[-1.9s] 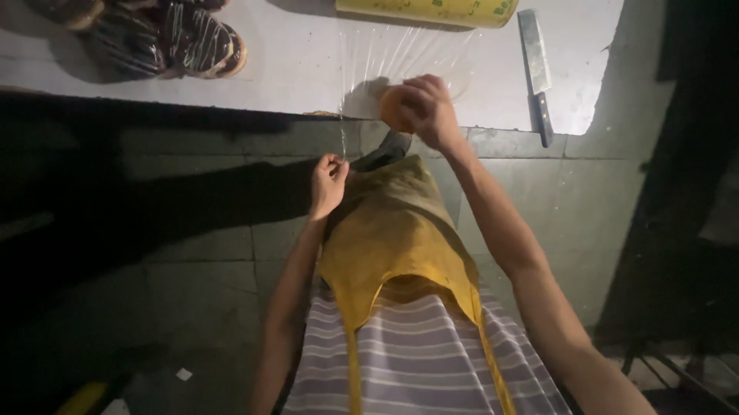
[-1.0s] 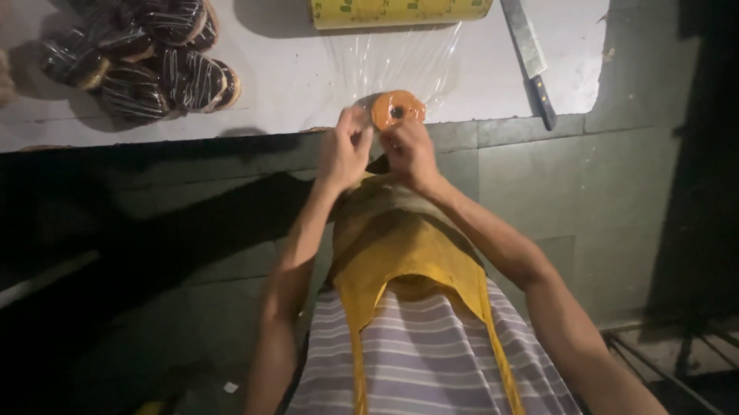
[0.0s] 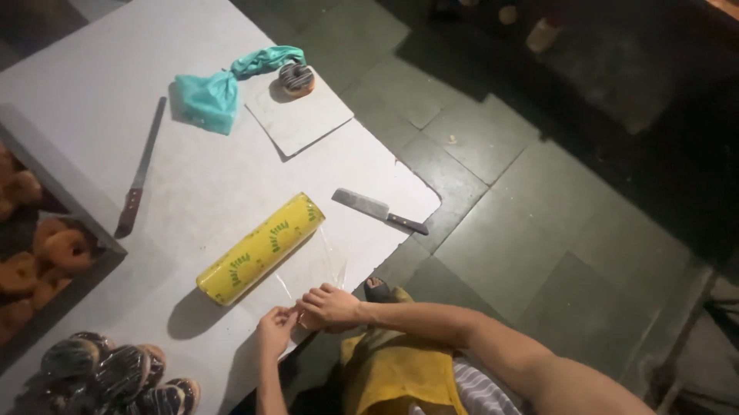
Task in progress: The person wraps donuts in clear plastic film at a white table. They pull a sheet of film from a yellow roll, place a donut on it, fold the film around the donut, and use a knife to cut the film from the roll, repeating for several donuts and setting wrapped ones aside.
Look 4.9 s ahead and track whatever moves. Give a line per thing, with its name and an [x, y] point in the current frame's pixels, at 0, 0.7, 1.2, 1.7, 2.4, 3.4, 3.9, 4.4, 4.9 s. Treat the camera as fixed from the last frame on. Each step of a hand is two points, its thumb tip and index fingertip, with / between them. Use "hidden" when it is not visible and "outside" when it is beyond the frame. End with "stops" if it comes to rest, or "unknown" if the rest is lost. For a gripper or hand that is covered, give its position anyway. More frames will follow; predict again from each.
chocolate-glazed donut: [312, 316] [314, 310] [314, 310] [314, 310] [314, 310] [323, 309] [330, 347] [281, 391] outside
black-handled knife: [380, 211] [369, 219] [300, 280] [330, 262] [378, 230] stops
left hand: [297, 314]/[294, 316] [259, 322]/[241, 299] [252, 328]/[245, 295] [258, 339]/[235, 306] [289, 344]/[266, 316] [321, 314]/[312, 300] [337, 350]/[324, 336] [289, 394]/[291, 375] outside/[220, 401]
right hand: [317, 323]/[298, 303] [396, 223]/[388, 209] [307, 269]/[301, 269] [357, 245]/[342, 246] [368, 258]/[377, 254] [341, 342]/[316, 320] [346, 360]/[335, 332] [292, 407]/[267, 374] outside

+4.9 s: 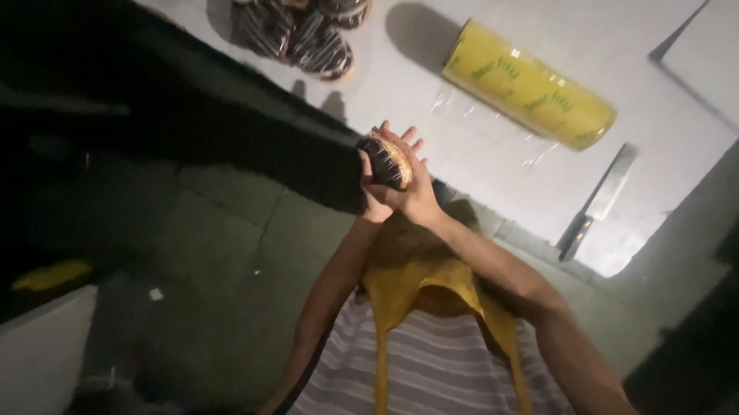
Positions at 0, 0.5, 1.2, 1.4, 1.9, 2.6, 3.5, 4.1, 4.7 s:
chocolate-glazed donut: [386, 163] [402, 152] outside [293, 30] [277, 29] [253, 28] stops
yellow roll of plastic film: [528, 84] [528, 84] [528, 84] [528, 84] [528, 84] [589, 171] [537, 152] hidden hidden
left hand: [358, 152]/[386, 123] [377, 128]/[408, 127] outside [278, 34]/[292, 10] outside [505, 174]/[477, 144] [451, 105]/[447, 118] [459, 279]/[458, 278] [459, 285]/[453, 282]
right hand: [374, 191]/[386, 135] [382, 166]/[398, 114] [404, 134]/[433, 96] [437, 165]/[467, 135] [526, 217]/[565, 200] [614, 226]/[636, 203] [578, 169]/[570, 177] [596, 347]/[586, 341] [555, 322]/[551, 324]

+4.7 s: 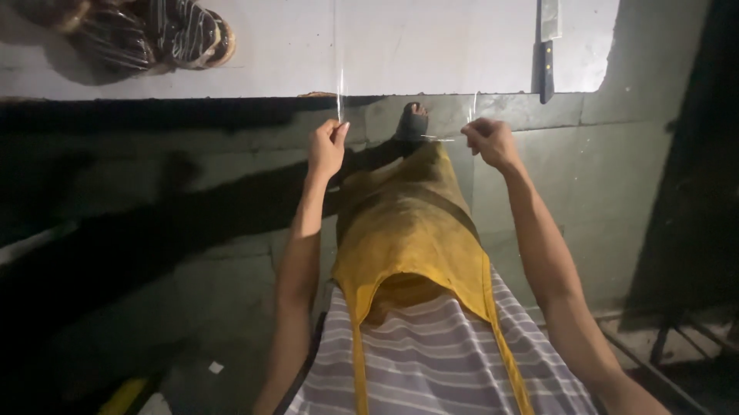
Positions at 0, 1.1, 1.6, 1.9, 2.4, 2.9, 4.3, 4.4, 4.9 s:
chocolate-glazed donut: hidden outside outside outside [437, 55] [390, 71] [386, 74] [385, 74] [381, 66]
left hand: [347, 124]/[345, 127] [303, 142]/[305, 144] unknown
right hand: [466, 127]/[466, 133] outside outside outside [423, 89]/outside [420, 113]/[440, 82] [388, 51]/[386, 40] [381, 64]/[377, 43] [377, 62]/[378, 19]

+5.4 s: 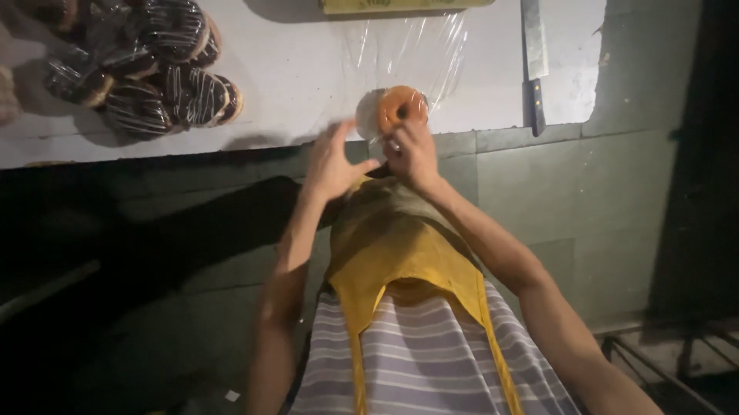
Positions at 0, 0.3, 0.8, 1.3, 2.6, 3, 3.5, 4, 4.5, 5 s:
chocolate-glazed donut: [402, 111] [402, 113] [374, 150] [385, 137] [385, 137] [385, 137] [385, 128] [393, 133] [398, 141] [329, 156]
black-handled knife: [535, 66] [535, 66] [535, 66] [535, 66] [409, 66] [524, 134] [493, 94] stops
left hand: [374, 161]/[358, 127] [394, 103]/[392, 89] [371, 124]/[366, 125] [360, 126]/[361, 101] [313, 88]/[325, 53] [318, 110]/[318, 60] [385, 168]/[389, 98] [405, 133]/[409, 101] [404, 165]/[411, 126] [319, 160]/[321, 149]
right hand: [388, 143]/[388, 139] [411, 87]/[416, 84] [390, 148]/[384, 114] [437, 148]/[446, 115] [421, 69]/[411, 61] [531, 140]/[534, 137] [436, 107]/[437, 125] [414, 128]/[412, 121] [407, 172]/[415, 142] [331, 184]/[331, 143]

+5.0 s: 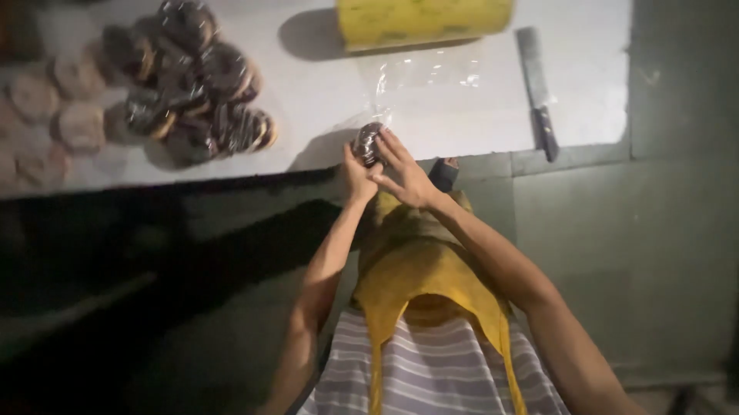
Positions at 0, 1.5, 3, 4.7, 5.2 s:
chocolate-glazed donut: [371, 144] [229, 90] [170, 67] stops
yellow roll of plastic film: [424, 20] [424, 20] [464, 34] hidden hidden
left hand: [363, 148]/[365, 138] [195, 73]/[200, 69] [403, 54]/[383, 45] [417, 214]/[415, 217] [414, 207]/[411, 205]
right hand: [376, 175]/[380, 134] [332, 164]/[331, 115] [534, 68]/[555, 50] [542, 226]/[540, 234] [523, 180]/[538, 166]

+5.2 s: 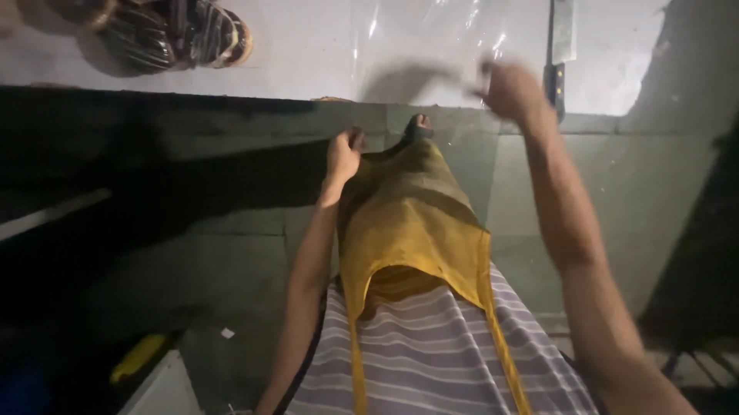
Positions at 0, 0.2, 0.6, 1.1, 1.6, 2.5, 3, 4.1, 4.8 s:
white-coated donut: outside outside outside outside [43, 64] [465, 156] [416, 124] [368, 89] [368, 89]
left hand: [361, 131]/[360, 132] [356, 132]/[354, 132] [362, 151]/[360, 149] [393, 195]/[398, 195] [401, 213]/[404, 211] [351, 139]/[353, 143] [345, 147]/[345, 150] [335, 154]/[336, 159] [319, 149]/[326, 152]

